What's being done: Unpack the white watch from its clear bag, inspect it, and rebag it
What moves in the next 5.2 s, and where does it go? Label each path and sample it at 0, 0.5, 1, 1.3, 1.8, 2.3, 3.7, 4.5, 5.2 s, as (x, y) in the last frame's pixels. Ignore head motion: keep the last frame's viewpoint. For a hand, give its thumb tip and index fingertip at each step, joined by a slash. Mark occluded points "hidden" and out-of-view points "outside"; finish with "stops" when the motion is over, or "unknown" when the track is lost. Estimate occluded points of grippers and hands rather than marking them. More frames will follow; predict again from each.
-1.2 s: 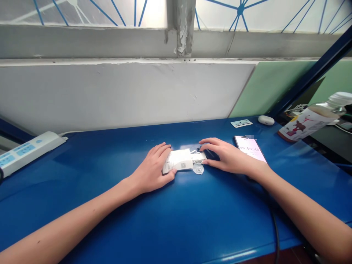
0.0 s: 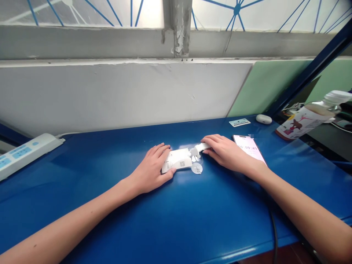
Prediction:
white wristwatch: (196, 150) (198, 142) (195, 150) (193, 154) (181, 131) (176, 142) (175, 145) (179, 143) (178, 145)
clear plastic bag with white card and round tag: (179, 159) (180, 161) (179, 161) (169, 157) stops
left hand: (174, 169)/(173, 152) (175, 168)/(170, 145) (174, 163)/(172, 140) (178, 163)/(186, 153) (183, 153)/(192, 162) (183, 154)/(193, 163) (179, 156)/(186, 150) (186, 158)/(193, 163) (185, 156)/(193, 158)
right hand: (205, 151)/(201, 145) (207, 145)/(202, 138) (201, 154)/(196, 145) (198, 160)/(193, 149) (173, 125)/(177, 134) (172, 127)/(160, 132) (210, 137)/(219, 124) (174, 123)/(162, 129) (174, 126)/(166, 131)

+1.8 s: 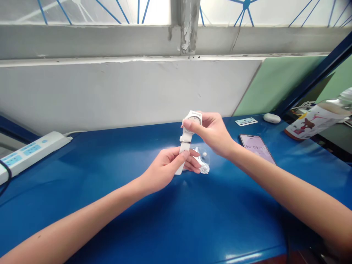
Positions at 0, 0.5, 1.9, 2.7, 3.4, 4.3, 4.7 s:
white wristwatch: (190, 128) (183, 140) (182, 144) (187, 140) (186, 143) (186, 145) (188, 140)
left hand: (193, 151)/(201, 161) (191, 152)/(202, 161) (187, 155)/(194, 149) (194, 156)/(201, 162) (193, 155)/(201, 157) (196, 163)/(209, 169) (187, 154)/(204, 162)
right hand: (183, 122)/(186, 132) (180, 125)/(168, 130) (216, 136)/(226, 123) (182, 121)/(169, 126) (182, 124)/(174, 128) (179, 133)/(166, 134) (185, 126)/(174, 123)

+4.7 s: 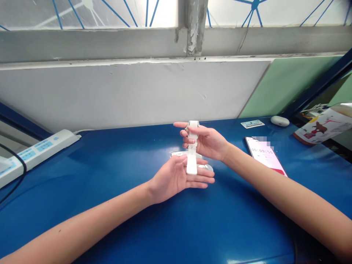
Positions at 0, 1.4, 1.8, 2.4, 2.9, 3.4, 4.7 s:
white wristwatch: (193, 141) (190, 145) (189, 148) (194, 154) (197, 158) (210, 153) (202, 156)
clear plastic bag with white card and round tag: (181, 155) (181, 155) (181, 155) (181, 155) (181, 155) (189, 160) (192, 158)
left hand: (192, 155)/(209, 164) (200, 159)/(207, 164) (198, 156)/(202, 164) (185, 158)/(192, 150) (192, 167)/(196, 149) (191, 170)/(193, 154) (190, 168)/(192, 153)
right hand: (190, 127)/(179, 124) (186, 129)/(183, 135) (193, 115)/(171, 133) (203, 160)/(195, 150) (211, 163)/(200, 154) (223, 157)/(215, 153) (211, 165)/(203, 157)

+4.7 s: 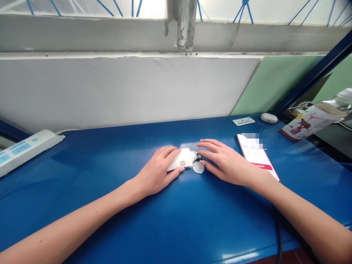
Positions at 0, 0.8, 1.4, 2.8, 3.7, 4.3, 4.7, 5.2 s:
white wristwatch: (194, 155) hidden hidden hidden (193, 161) (185, 161) stops
clear plastic bag with white card and round tag: (183, 158) (183, 160) (182, 161) (182, 160) (189, 164) (185, 164) stops
left hand: (182, 168)/(183, 152) (183, 174)/(182, 152) (181, 172)/(182, 153) (180, 170)/(184, 153) (182, 184)/(178, 141) (185, 182)/(178, 147) (181, 184)/(180, 148) (181, 184)/(179, 147)
right hand: (202, 164)/(195, 156) (202, 160)/(198, 154) (197, 169)/(187, 158) (199, 161)/(187, 157) (201, 151)/(199, 155) (195, 182)/(189, 148) (196, 185)/(190, 145) (196, 185)/(189, 146)

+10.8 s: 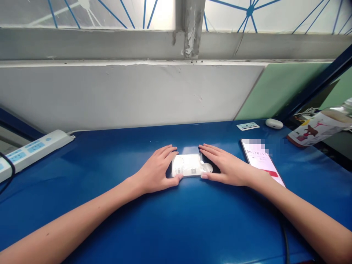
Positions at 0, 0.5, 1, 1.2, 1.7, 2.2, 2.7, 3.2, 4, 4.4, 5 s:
right hand: (203, 178)/(197, 150) (196, 171)/(196, 149) (201, 161)/(196, 151) (201, 161)/(196, 151) (207, 158)/(198, 152) (203, 164)/(197, 158) (203, 167)/(197, 161) (203, 166)/(197, 162) (207, 164)/(202, 158) (202, 168)/(196, 156) (203, 167)/(197, 157)

